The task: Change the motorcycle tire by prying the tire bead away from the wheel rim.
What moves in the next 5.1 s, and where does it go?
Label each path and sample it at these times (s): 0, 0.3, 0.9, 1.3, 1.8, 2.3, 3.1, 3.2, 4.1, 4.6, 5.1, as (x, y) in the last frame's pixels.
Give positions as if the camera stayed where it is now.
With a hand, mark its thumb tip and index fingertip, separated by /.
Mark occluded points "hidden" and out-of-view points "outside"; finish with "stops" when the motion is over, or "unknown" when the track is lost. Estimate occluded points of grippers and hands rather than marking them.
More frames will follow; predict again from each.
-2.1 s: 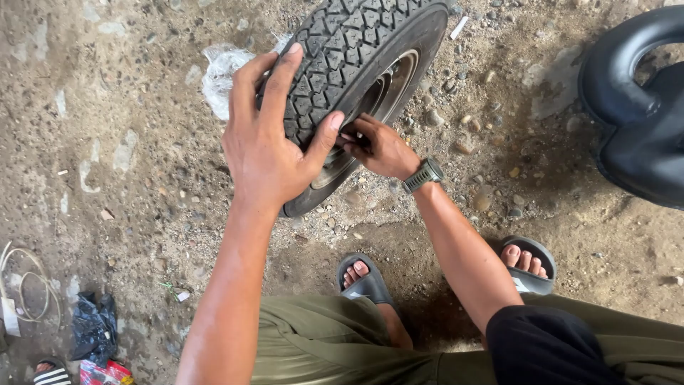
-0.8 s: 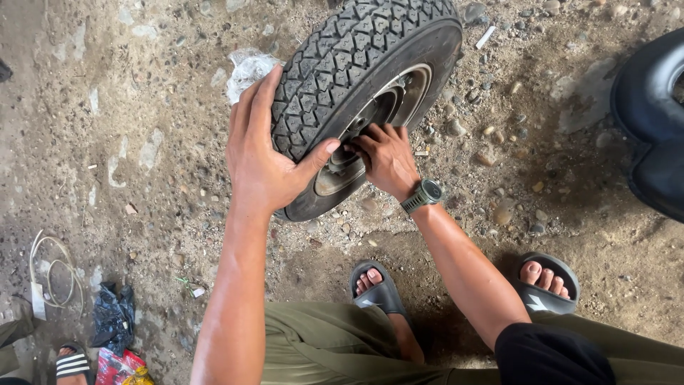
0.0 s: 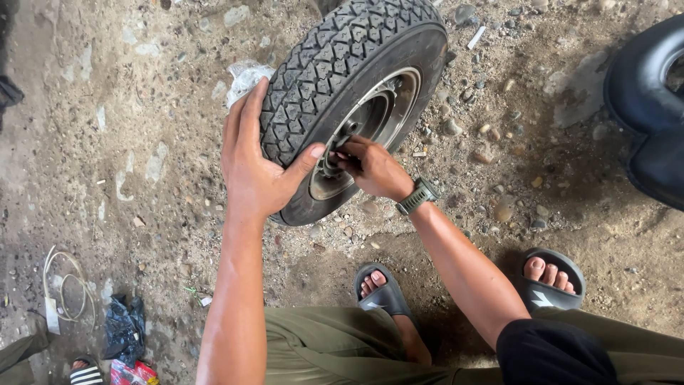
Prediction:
scooter wheel with black treaded tire: (353, 107) (353, 109) (323, 117) (303, 115) (309, 122) (320, 127) (323, 122) (322, 124) (328, 124) (334, 122) (322, 130)
small dark folded piece of sandpaper: (344, 157) (367, 146) (369, 161) (369, 156) (372, 139) (365, 150) (347, 154) (346, 154) (345, 175) (345, 174) (330, 179)
left hand: (320, 147)/(263, 80) (317, 148)/(264, 80) (267, 163)/(219, 104) (250, 155)/(203, 103) (279, 149)/(219, 107) (308, 166)/(240, 118) (314, 165)/(249, 113) (313, 164)/(249, 112) (320, 169)/(250, 108) (318, 168)/(252, 108) (289, 193)/(220, 128)
right hand: (347, 159)/(340, 158) (353, 152)/(348, 143) (352, 175)/(354, 153) (355, 181)/(364, 147) (377, 152)/(374, 135) (367, 164)/(368, 149) (347, 173)/(345, 160) (349, 173)/(346, 161) (347, 185)/(341, 176) (347, 181)/(337, 174) (337, 186)/(317, 179)

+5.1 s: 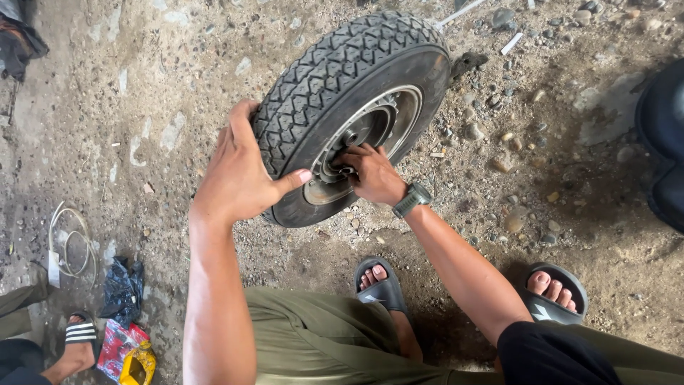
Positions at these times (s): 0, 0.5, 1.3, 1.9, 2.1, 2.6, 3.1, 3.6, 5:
scooter wheel with black treaded tire: (351, 118) (330, 123) (336, 124) (337, 126) (337, 124) (383, 97) (419, 103) (425, 96) (433, 84)
small dark folded piece of sandpaper: (347, 169) (331, 172) (331, 171) (331, 178) (332, 178) (430, 159) hidden hidden hidden
left hand: (311, 176)/(250, 103) (283, 183)/(225, 118) (289, 187)/(227, 120) (291, 188)/(227, 122) (295, 188)/(236, 122) (403, 143)/(353, 52) (471, 140)/(430, 51) (436, 164)/(393, 61) (409, 149)/(374, 63)
right hand: (353, 176)/(334, 167) (331, 178)/(317, 171) (349, 181)/(328, 174) (336, 182)/(319, 177) (350, 190)/(324, 174) (415, 170)/(412, 158) (418, 169)/(415, 159) (417, 152)/(420, 138) (410, 148)/(406, 146)

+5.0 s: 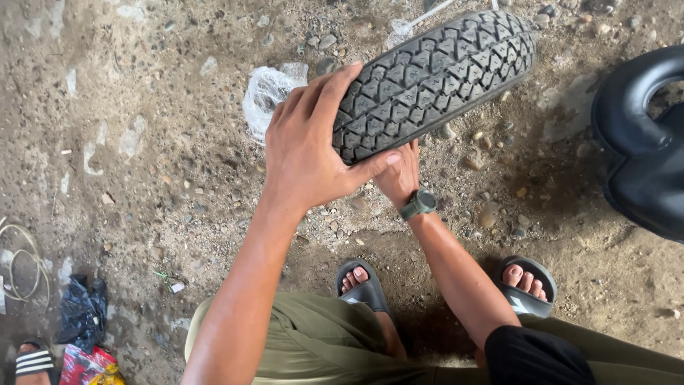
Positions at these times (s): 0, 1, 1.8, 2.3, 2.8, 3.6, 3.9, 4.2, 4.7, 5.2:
scooter wheel with black treaded tire: (417, 91) (428, 85) (427, 91) (430, 91) (429, 92) (430, 93) (431, 94) (434, 95) stops
right hand: (388, 150)/(384, 149) (382, 161)/(378, 160) (377, 159)/(380, 164) (368, 153)/(370, 148) (364, 151)/(365, 144) (364, 156)/(368, 146) (364, 153)/(369, 137) (365, 153)/(372, 133) (365, 156)/(376, 129) (364, 148)/(371, 144)

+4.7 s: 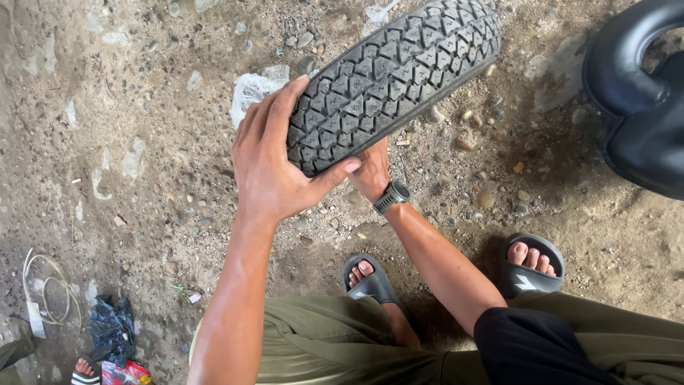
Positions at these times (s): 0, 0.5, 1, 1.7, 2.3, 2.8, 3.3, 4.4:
scooter wheel with black treaded tire: (385, 88) (387, 89) (385, 86) (380, 91) (382, 95) (381, 94) (376, 91) (372, 98)
small dark folded piece of sandpaper: hidden hidden hidden (393, 148) (352, 159) hidden hidden hidden
left hand: (354, 159)/(306, 81) (355, 162)/(304, 83) (349, 161)/(298, 81) (338, 160)/(288, 83) (339, 171)/(289, 93) (337, 166)/(287, 89) (332, 164)/(281, 87) (324, 165)/(272, 94)
right hand: (346, 153)/(356, 124) (346, 144)/(355, 139) (341, 143)/(355, 155) (384, 145)/(387, 138) (353, 149)/(351, 150) (348, 147)/(352, 150) (342, 140)/(346, 147) (339, 150)/(338, 143)

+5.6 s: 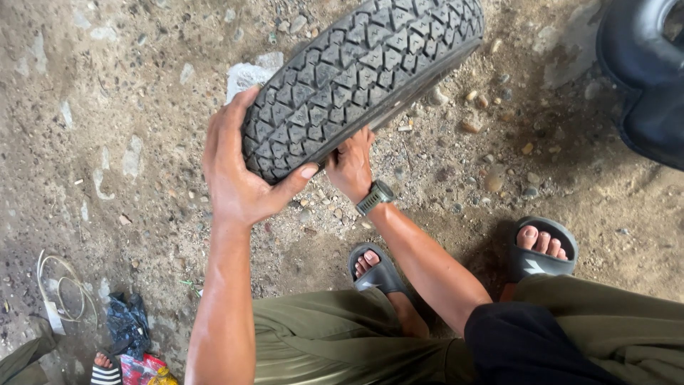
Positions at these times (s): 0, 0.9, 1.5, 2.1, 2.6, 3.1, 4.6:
scooter wheel with black treaded tire: (360, 88) (362, 84) (413, 85) (429, 70) (465, 87) (416, 61) (427, 47)
small dark folded piece of sandpaper: hidden hidden (413, 133) (500, 88) hidden hidden hidden
left hand: (310, 167)/(251, 93) (307, 167)/(247, 95) (416, 143)/(328, 59) (364, 178)/(298, 103) (389, 170)/(340, 79) (346, 146)/(297, 62) (353, 133)/(302, 48)
right hand: (330, 147)/(330, 137) (323, 152)/(321, 140) (404, 130)/(406, 121) (483, 80)/(483, 73) (403, 117)/(404, 111) (388, 107)/(378, 107) (382, 109)/(383, 109)

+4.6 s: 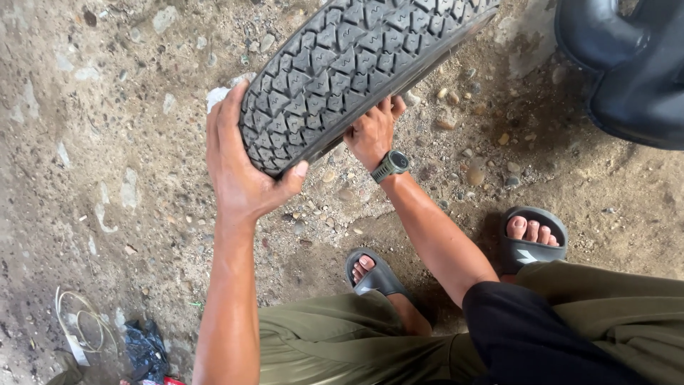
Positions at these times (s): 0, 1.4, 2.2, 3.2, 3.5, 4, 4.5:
scooter wheel with black treaded tire: (361, 73) (348, 85) (344, 117) (317, 111) stops
small dark folded piece of sandpaper: hidden (380, 121) (422, 117) hidden hidden hidden hidden
left hand: (302, 163)/(243, 89) (288, 184)/(221, 105) (314, 190)/(241, 123) (292, 179)/(221, 119) stops
right hand: (352, 120)/(352, 121) (373, 115)/(370, 114) (415, 104)/(421, 93) (311, 140)/(316, 143) (316, 145)/(317, 159) (305, 144)/(306, 151) (306, 149)/(311, 150)

